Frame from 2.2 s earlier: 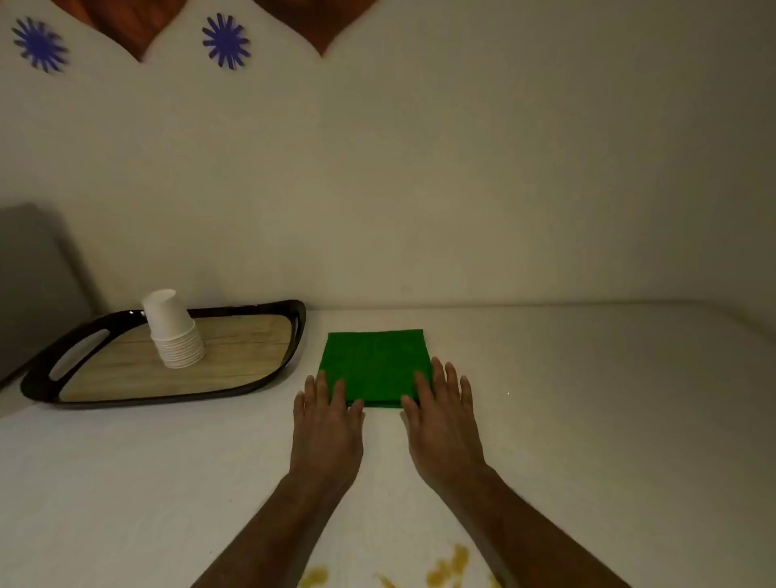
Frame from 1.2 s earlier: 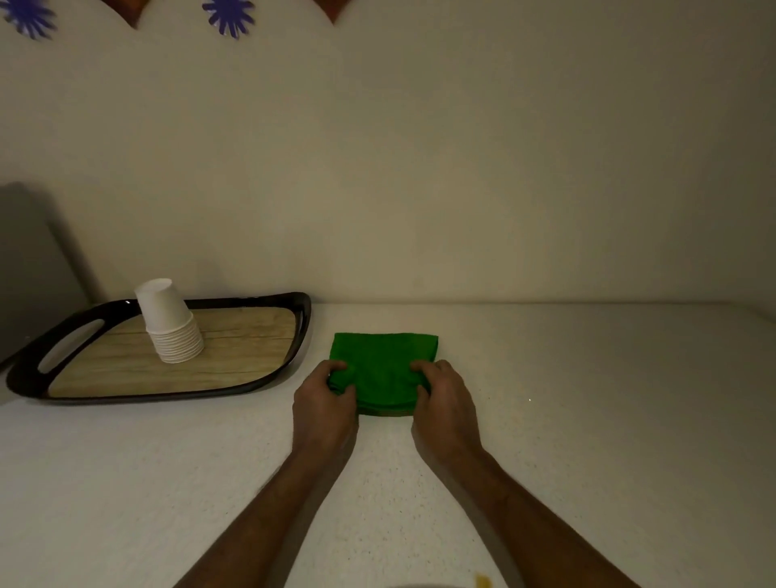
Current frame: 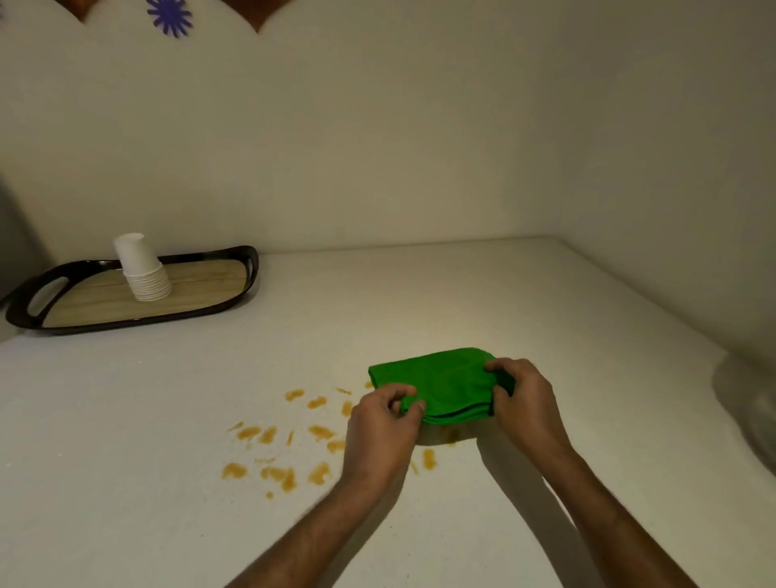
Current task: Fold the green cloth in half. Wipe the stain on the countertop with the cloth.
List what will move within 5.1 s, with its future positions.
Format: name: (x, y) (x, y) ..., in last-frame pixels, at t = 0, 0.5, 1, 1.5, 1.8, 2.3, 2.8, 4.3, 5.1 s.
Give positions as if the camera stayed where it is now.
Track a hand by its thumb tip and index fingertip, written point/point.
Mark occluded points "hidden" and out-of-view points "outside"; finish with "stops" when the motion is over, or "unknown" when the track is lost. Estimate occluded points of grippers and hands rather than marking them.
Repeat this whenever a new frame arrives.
green cloth: (439, 383) (471, 437) (468, 431) (468, 506) (391, 515) (411, 502) (261, 471) (437, 441) (457, 414)
left hand: (420, 396)/(413, 383) (441, 473)/(419, 449) (244, 508)/(201, 492) (244, 517)/(201, 500) (240, 516)/(201, 495) (194, 507)/(173, 474) (171, 482)/(161, 450) (235, 450)/(220, 419) (309, 449)/(293, 418)
right hand: (504, 389)/(488, 364) (499, 431)/(504, 396) (432, 429)/(431, 392) (418, 514)/(415, 451) (336, 528)/(343, 461) (358, 492)/(382, 440) (200, 472)/(235, 425) (392, 422)/(412, 394) (414, 395)/(434, 372)

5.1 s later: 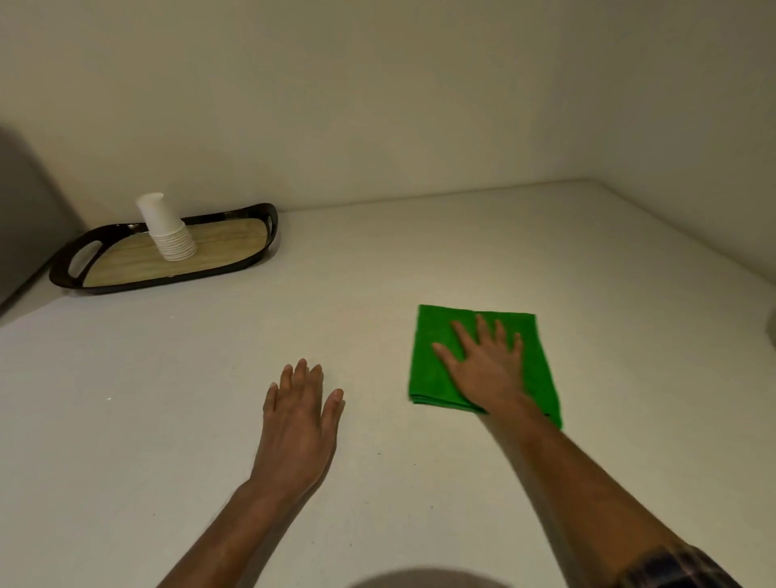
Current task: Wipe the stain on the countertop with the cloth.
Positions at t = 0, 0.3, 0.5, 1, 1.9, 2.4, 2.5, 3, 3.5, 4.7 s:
green cloth: (481, 361) (535, 464) (435, 508) (387, 396) (332, 328) (319, 341) (344, 320) (519, 358) (468, 346) (368, 412)
left hand: (333, 393)/(317, 365) (336, 396)/(316, 369) (324, 400)/(304, 373) (228, 423)/(212, 398) (234, 371)/(226, 346) (272, 346)/(262, 327) (291, 347)/(279, 327) (334, 347)/(319, 330) (393, 354)/(379, 333) (274, 418)/(267, 389)
right hand: (437, 343)/(457, 321) (478, 450)/(485, 400) (363, 525)/(368, 449) (335, 390)/(358, 354) (287, 316)/(317, 295) (276, 339)/(293, 313) (301, 311)/(322, 291) (475, 337)/(493, 318) (428, 333)/(443, 311) (311, 411)/(336, 368)

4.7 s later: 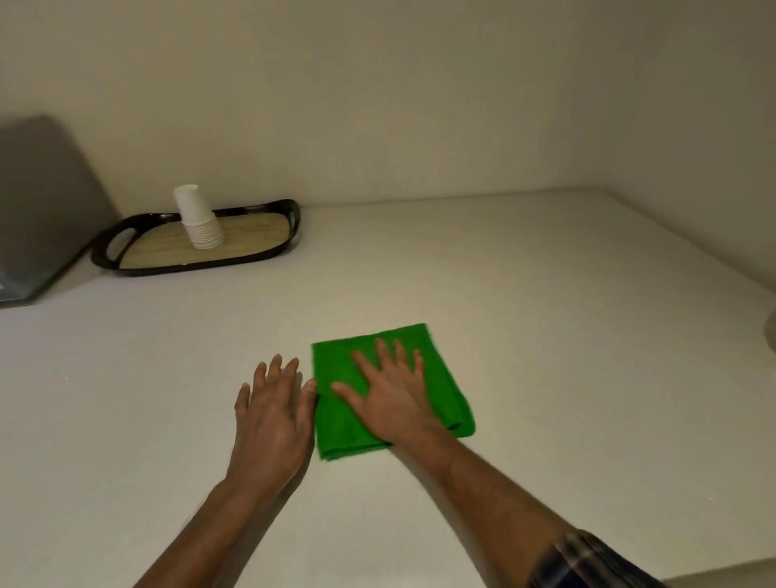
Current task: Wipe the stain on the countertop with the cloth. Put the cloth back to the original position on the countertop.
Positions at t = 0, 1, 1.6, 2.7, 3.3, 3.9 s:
green cloth: (386, 389) (343, 344) (390, 402) (390, 338) (358, 239) (360, 237)
left hand: (305, 385)/(295, 362) (272, 365)/(259, 347) (335, 358)/(314, 338) (344, 301)/(340, 276) (322, 221)/(325, 206) (323, 222)/(332, 208)
right hand: (335, 384)/(356, 349) (295, 338)/(319, 313) (349, 380)/(369, 347) (425, 299)/(423, 264) (387, 213)/(383, 189) (379, 219)/(381, 200)

